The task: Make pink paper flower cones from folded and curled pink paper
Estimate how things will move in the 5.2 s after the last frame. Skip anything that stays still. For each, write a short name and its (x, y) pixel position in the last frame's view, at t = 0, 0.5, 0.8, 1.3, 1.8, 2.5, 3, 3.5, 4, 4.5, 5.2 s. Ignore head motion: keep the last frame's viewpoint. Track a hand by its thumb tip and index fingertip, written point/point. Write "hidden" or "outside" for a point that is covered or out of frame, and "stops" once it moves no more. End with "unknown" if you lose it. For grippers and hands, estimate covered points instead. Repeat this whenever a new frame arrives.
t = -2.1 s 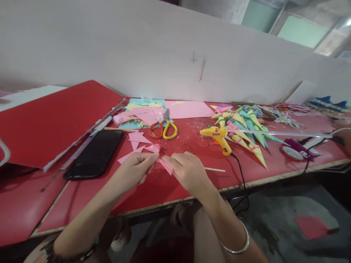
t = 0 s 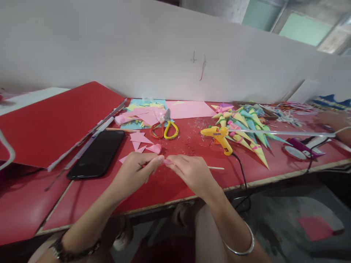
wooden stick: (210, 167) (211, 172) (211, 171) (209, 171) (209, 174) (181, 146) (181, 144) (193, 152) stops
stack of curled pink paper petals: (166, 161) (162, 160) (161, 159) (161, 160) (159, 164) (145, 144) (168, 160) (167, 157) (163, 160) stops
left hand: (162, 157)/(148, 176) (161, 151)/(149, 172) (158, 149)/(147, 171) (155, 150)/(147, 174) (152, 153)/(142, 175) (141, 144)/(136, 159) (147, 159)/(160, 158) (158, 154)/(163, 149) (157, 159)/(163, 148) (161, 158)/(164, 148) (161, 157)/(163, 151)
right hand: (167, 164)/(166, 162) (164, 163)/(169, 164) (164, 160)/(167, 156) (161, 163)/(167, 163) (158, 168)/(167, 171) (184, 152)/(179, 147) (175, 152)/(170, 148) (171, 156)/(166, 153) (164, 165)/(163, 153) (165, 166)/(161, 154) (168, 164)/(162, 153)

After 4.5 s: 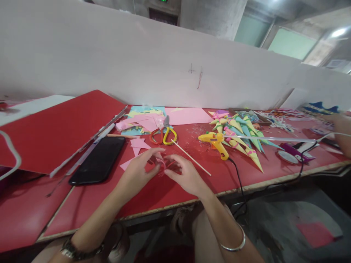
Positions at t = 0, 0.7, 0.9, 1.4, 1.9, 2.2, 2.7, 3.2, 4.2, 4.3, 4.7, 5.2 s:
stack of curled pink paper petals: (162, 165) (163, 165) (163, 167) (167, 159) (167, 159) (166, 161) (166, 163) (167, 164) (173, 163) (173, 163) (173, 165) (175, 167)
curled pink paper petals: hidden hidden hidden hidden hidden hidden hidden hidden (156, 154) (156, 154) (156, 151) (169, 156)
left hand: (161, 163)/(164, 153) (162, 162)/(163, 156) (161, 162)/(163, 155) (165, 165)/(163, 161) (161, 163)/(161, 164) (161, 163)/(160, 165) (161, 166)/(162, 164) (164, 170)/(162, 164) (152, 157)/(154, 152) (153, 158)/(156, 152) (156, 158)/(158, 156) (161, 171)/(169, 169)
right hand: (165, 171)/(162, 160) (168, 169)/(162, 158) (163, 173)/(161, 161) (165, 167)/(164, 160) (168, 166)/(169, 158) (168, 167)/(168, 158) (175, 164)/(173, 164) (172, 167)/(172, 169) (181, 160)/(179, 162) (180, 160)/(178, 162) (180, 161)/(178, 162) (180, 157)/(177, 149)

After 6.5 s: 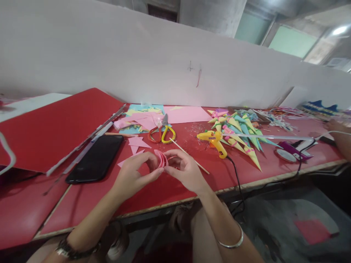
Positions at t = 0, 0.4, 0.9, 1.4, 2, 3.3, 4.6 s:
stack of curled pink paper petals: (163, 161) (164, 161) (163, 162) (162, 162) (164, 164) (169, 162) (182, 152)
curled pink paper petals: (160, 158) (158, 156) (157, 157) (156, 157) (158, 157) (162, 161) (170, 169)
left hand: (161, 166)/(155, 170) (158, 161)/(157, 167) (159, 162)/(159, 168) (157, 162)/(158, 167) (159, 163)/(159, 168) (157, 165)/(157, 166) (158, 166)/(162, 168)
right hand: (162, 170)/(163, 157) (161, 174)/(161, 154) (160, 174)/(158, 155) (160, 173)/(156, 156) (162, 174)/(157, 158) (175, 159)/(172, 160) (189, 149)/(189, 150)

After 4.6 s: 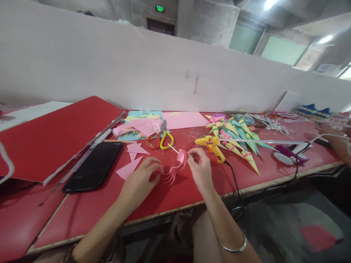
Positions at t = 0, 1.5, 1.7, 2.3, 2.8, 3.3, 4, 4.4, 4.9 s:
yellow hot glue gun: (211, 144) (211, 144) (211, 144) (211, 144) (211, 144) (211, 144) (204, 145) (187, 159) (186, 159)
stack of curled pink paper petals: (181, 159) (173, 177) (171, 175) (167, 174) (174, 170) (174, 175) stops
curled pink paper petals: (169, 175) (164, 177) (164, 176) (161, 175) (160, 169) (160, 169) (160, 169) (160, 169) (151, 169)
left hand: (157, 173)/(161, 174) (160, 177)/(161, 182) (158, 176)/(159, 181) (155, 174)/(155, 179) (151, 174)/(155, 178) (144, 172)/(153, 174) (141, 171)/(149, 174) stops
right hand: (188, 155)/(187, 156) (178, 167)/(175, 167) (178, 165)/(175, 165) (176, 165)/(173, 165) (182, 161)/(179, 162) (204, 158)/(198, 157) (197, 156)/(204, 150) (187, 170)/(191, 163) (188, 168)/(190, 165)

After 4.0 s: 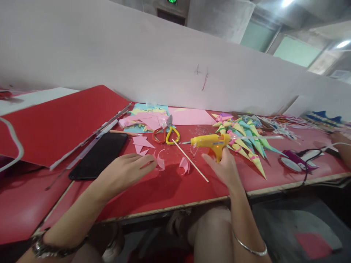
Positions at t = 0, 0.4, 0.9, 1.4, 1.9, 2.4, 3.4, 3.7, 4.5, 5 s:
yellow hot glue gun: (214, 142) (195, 155) (193, 155) (193, 156) (193, 155) (193, 154) (194, 152) (194, 152) (218, 139) (209, 142)
left hand: (149, 163)/(156, 167) (149, 163)/(155, 165) (150, 163)/(155, 164) (149, 162)/(155, 163) (150, 164)/(155, 164) (149, 165)/(156, 165) (151, 164)/(156, 165) (151, 166)/(155, 166) (156, 165)/(157, 167) (155, 165)/(155, 166)
right hand: (204, 153)/(212, 147) (193, 167)/(197, 160) (194, 165)/(196, 161) (194, 165)/(196, 161) (194, 164)/(196, 162) (196, 163)/(197, 161) (198, 161)/(199, 159) (198, 160)/(198, 157) (214, 148)/(217, 144) (213, 154)/(214, 147)

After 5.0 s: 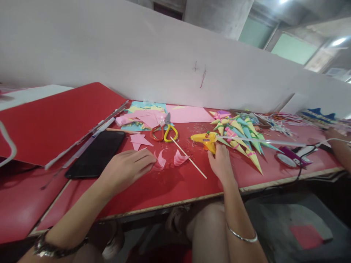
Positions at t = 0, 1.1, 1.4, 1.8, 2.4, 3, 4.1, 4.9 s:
stack of curled pink paper petals: (180, 159) (179, 158) (174, 158) (173, 157) (174, 153) (168, 156) (167, 160) (168, 162)
left hand: (153, 163)/(153, 165) (149, 157)/(149, 161) (151, 159)/(149, 161) (150, 159)/(149, 162) (149, 160)/(150, 163) (148, 162)/(149, 164) (147, 162)/(148, 163) (155, 166)/(153, 169)
right hand: (211, 152)/(212, 145) (185, 158)/(183, 152) (178, 158)/(176, 157) (174, 160)/(174, 156) (181, 159)/(175, 159) (180, 158)/(172, 154) (173, 162)/(169, 152) (172, 167)/(172, 173)

